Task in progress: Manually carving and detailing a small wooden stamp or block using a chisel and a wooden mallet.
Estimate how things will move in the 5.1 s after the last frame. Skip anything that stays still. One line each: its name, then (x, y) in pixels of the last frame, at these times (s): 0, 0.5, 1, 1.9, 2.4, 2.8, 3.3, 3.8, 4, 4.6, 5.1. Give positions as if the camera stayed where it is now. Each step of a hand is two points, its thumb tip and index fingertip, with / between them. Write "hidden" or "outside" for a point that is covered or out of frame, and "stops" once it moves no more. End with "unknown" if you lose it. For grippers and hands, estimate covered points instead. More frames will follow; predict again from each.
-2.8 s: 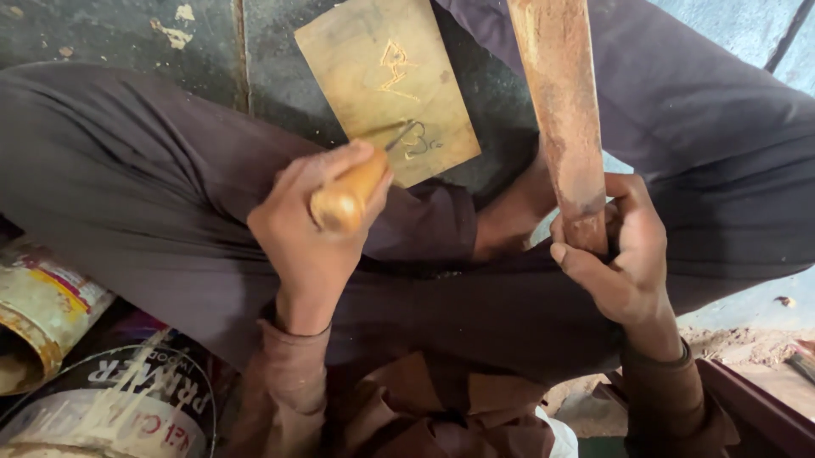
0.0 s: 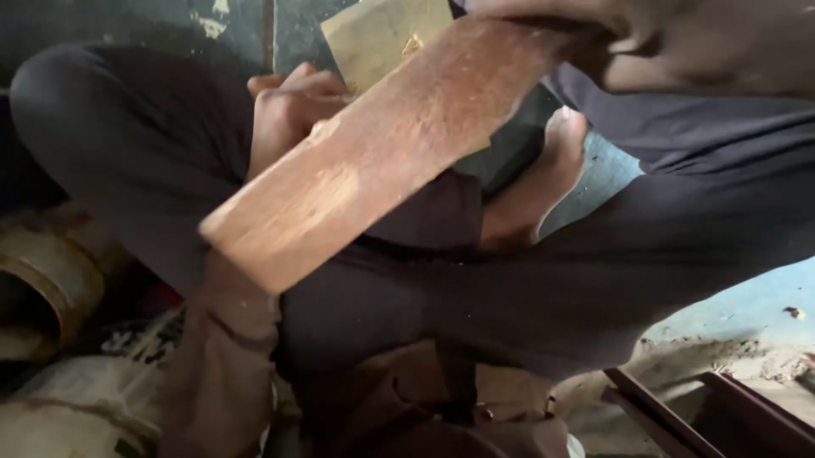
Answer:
chisel with orange wooden handle: (323, 129) (373, 121) (360, 90) (360, 73) (347, 71) (365, 85) (357, 86) (347, 86) (337, 90) (333, 100) (333, 107)
wooden block mallet: (401, 134) (358, 58) (353, 23) (340, 10) (348, 2) outside outside outside outside outside outside
left hand: (367, 120)/(374, 120) (371, 101)/(371, 70) (372, 92)/(378, 36) (373, 96)/(382, 22) (372, 82)/(372, 7) (374, 115)/(385, 69) (371, 114)/(378, 82) (378, 115)/(363, 85) (358, 95)/(346, 67) (346, 113)/(323, 69) (342, 116)/(317, 79)
right hand: (619, 59)/(619, 51) outside outside (576, 41)/(558, 32) unknown

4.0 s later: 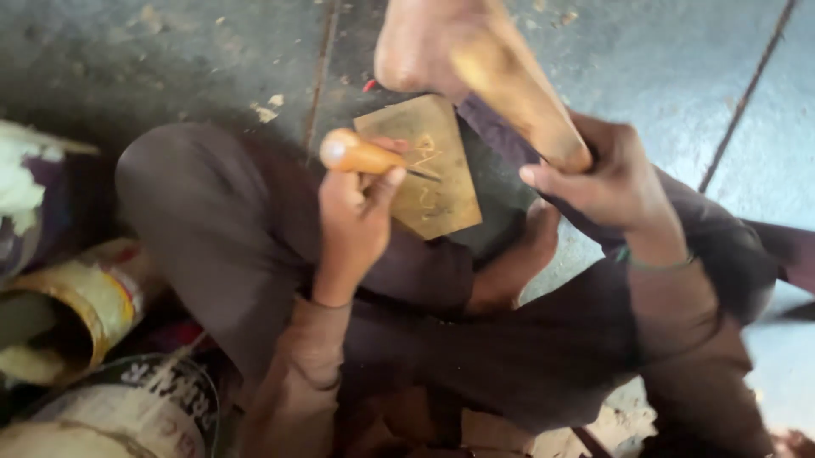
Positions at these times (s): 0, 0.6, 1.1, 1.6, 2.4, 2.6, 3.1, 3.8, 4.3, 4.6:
chisel with orange wooden handle: (382, 162) (376, 168) (373, 173) (369, 173) (371, 180) (370, 179) (374, 189) stops
wooden block mallet: (525, 102) (523, 99) (495, 111) (482, 118) (477, 123) (461, 130) (453, 123) (445, 132) (433, 142) (405, 157)
left hand: (398, 166)/(391, 146) (383, 178)/(372, 146) (377, 180)/(364, 152) (380, 176)/(361, 153) (386, 182)/(374, 164) (387, 180)/(375, 164) (391, 186)/(376, 172) (386, 189)/(384, 178) (392, 189)/(385, 175) (395, 191)/(389, 181)
right hand: (523, 182)/(530, 155) (502, 193)/(515, 159) (489, 213)/(505, 172) (483, 217)/(499, 174) (487, 218)/(508, 191) (480, 221)/(501, 192) (479, 220)/(495, 167) (481, 225)/(495, 167) (476, 231)/(489, 169) (474, 214)/(489, 139)

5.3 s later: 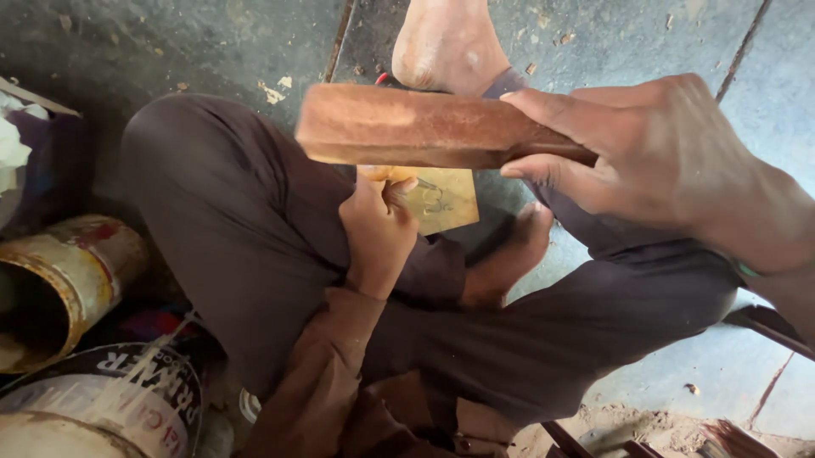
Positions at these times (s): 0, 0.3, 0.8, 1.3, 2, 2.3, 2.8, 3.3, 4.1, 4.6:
chisel with orange wooden handle: (397, 176) (397, 174) (400, 174) (396, 174) (401, 164) (404, 167) (403, 159) (404, 158) (420, 154) (420, 146)
wooden block mallet: (443, 130) (444, 124) (450, 126) (454, 110) (461, 104) (453, 99) (474, 90) (484, 110) (505, 75) (545, 94)
left hand: (403, 176)/(398, 168) (402, 179)/(401, 168) (403, 174)/(397, 168) (395, 178)/(391, 161) (406, 172)/(396, 155) (408, 171)/(400, 157) (409, 167)/(400, 153) (411, 165)/(403, 155) (425, 162)/(417, 141) (426, 158)/(417, 136)
right hand: (520, 183)/(520, 96) (527, 184)/(521, 93) (535, 185)/(539, 101) (526, 166)/(535, 94) (541, 154)/(544, 91) (534, 149)/(526, 86) (547, 154)/(553, 74) (551, 150)/(560, 86) (575, 144)/(598, 66) (610, 175)/(637, 112)

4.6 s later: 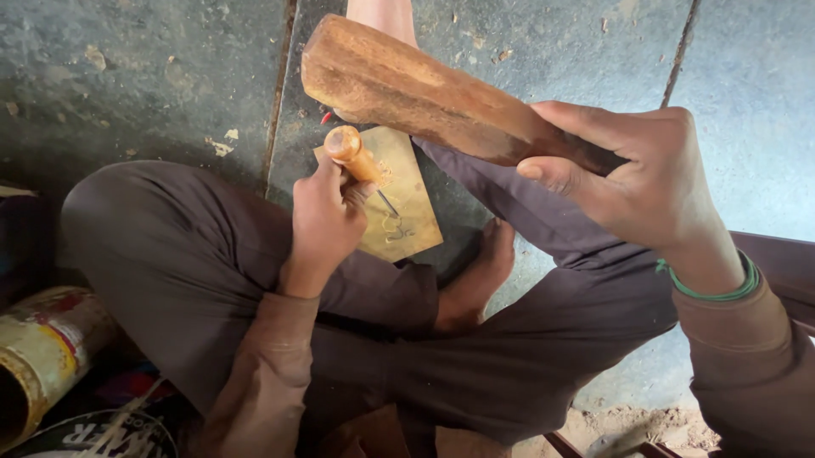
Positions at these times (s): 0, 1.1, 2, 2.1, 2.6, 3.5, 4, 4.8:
chisel with orange wooden handle: (363, 169) (367, 172) (382, 158) (379, 156) (370, 152) (372, 167) (379, 158) (365, 149)
wooden block mallet: (452, 108) (412, 124) (579, 79) (534, 106) (514, 94) (428, 145) (439, 141) (483, 115)
left hand: (371, 180)/(358, 161) (368, 183)/(350, 167) (414, 157)/(405, 156) (408, 151)/(402, 153) (396, 152)/(394, 147) (398, 159)/(395, 160) (412, 152)/(404, 156) (404, 132)/(394, 143)
right hand: (526, 177)/(544, 112) (481, 182)/(485, 122) (542, 210)/(544, 186) (520, 222)/(533, 172) (501, 210)/(529, 165) (485, 210)/(501, 143) (500, 197)/(513, 149) (538, 203)/(541, 173)

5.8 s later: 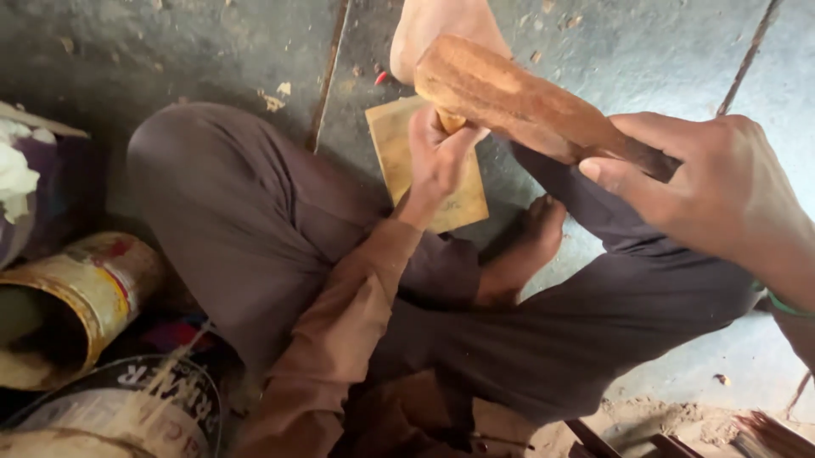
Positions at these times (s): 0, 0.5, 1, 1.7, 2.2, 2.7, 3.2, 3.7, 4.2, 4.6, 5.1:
chisel with orange wooden handle: (450, 122) (462, 110) (469, 107) (500, 112) (521, 131) (516, 124) (503, 114) (520, 126) (527, 132) (533, 133) (539, 146)
wooden block mallet: (537, 112) (573, 93) (596, 87) (597, 111) (711, 118) (684, 152) (704, 138) (626, 117) (651, 121) (594, 157) (611, 172)
left hand: (485, 119)/(483, 112) (498, 115)/(488, 117) (507, 120)/(487, 123) (524, 134)/(507, 129) (543, 157)/(532, 147) (546, 146)/(521, 145) (538, 128)/(517, 132) (542, 152)/(525, 147) (544, 162)/(532, 151) (544, 164)/(538, 154) (544, 178)/(540, 166)
right hand: (598, 174)/(625, 131) (640, 136)/(631, 116) (628, 152)/(628, 140) (649, 179)/(652, 167) (683, 193)/(677, 198) (645, 243)/(644, 225) (660, 221)/(658, 206) (633, 201)/(648, 191) (632, 208)/(645, 196) (621, 225)/(640, 218) (613, 242)/(625, 239)

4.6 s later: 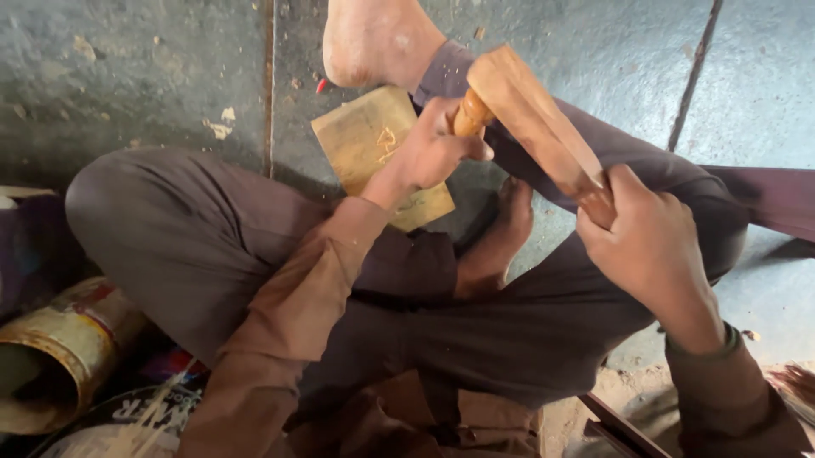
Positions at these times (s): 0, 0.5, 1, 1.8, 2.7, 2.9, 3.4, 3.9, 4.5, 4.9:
chisel with orange wooden handle: (467, 122) (480, 133) (492, 152) (492, 176) (493, 214) (492, 216) (488, 217) (488, 219) (502, 165) (388, 126)
wooden block mallet: (541, 134) (560, 148) (606, 190) (593, 219) (522, 250) (518, 252) (516, 257) (526, 254) (555, 264) (554, 256)
left hand: (486, 152)/(478, 143) (492, 165)/(485, 154) (488, 185)/(488, 177) (482, 203)/(481, 205) (469, 243)/(487, 243) (468, 244)/(474, 236) (466, 243)/(465, 238) (468, 241)/(465, 242) (488, 216)/(480, 200) (428, 133)/(407, 136)
right hand: (581, 204)/(602, 192) (572, 224)/(588, 218) (557, 274)/(577, 268) (541, 295)/(559, 296) (491, 319)/(518, 315) (489, 317)/(520, 315) (482, 318)/(516, 315) (481, 314)/(517, 313) (492, 323)/(519, 316) (493, 316)/(511, 307)

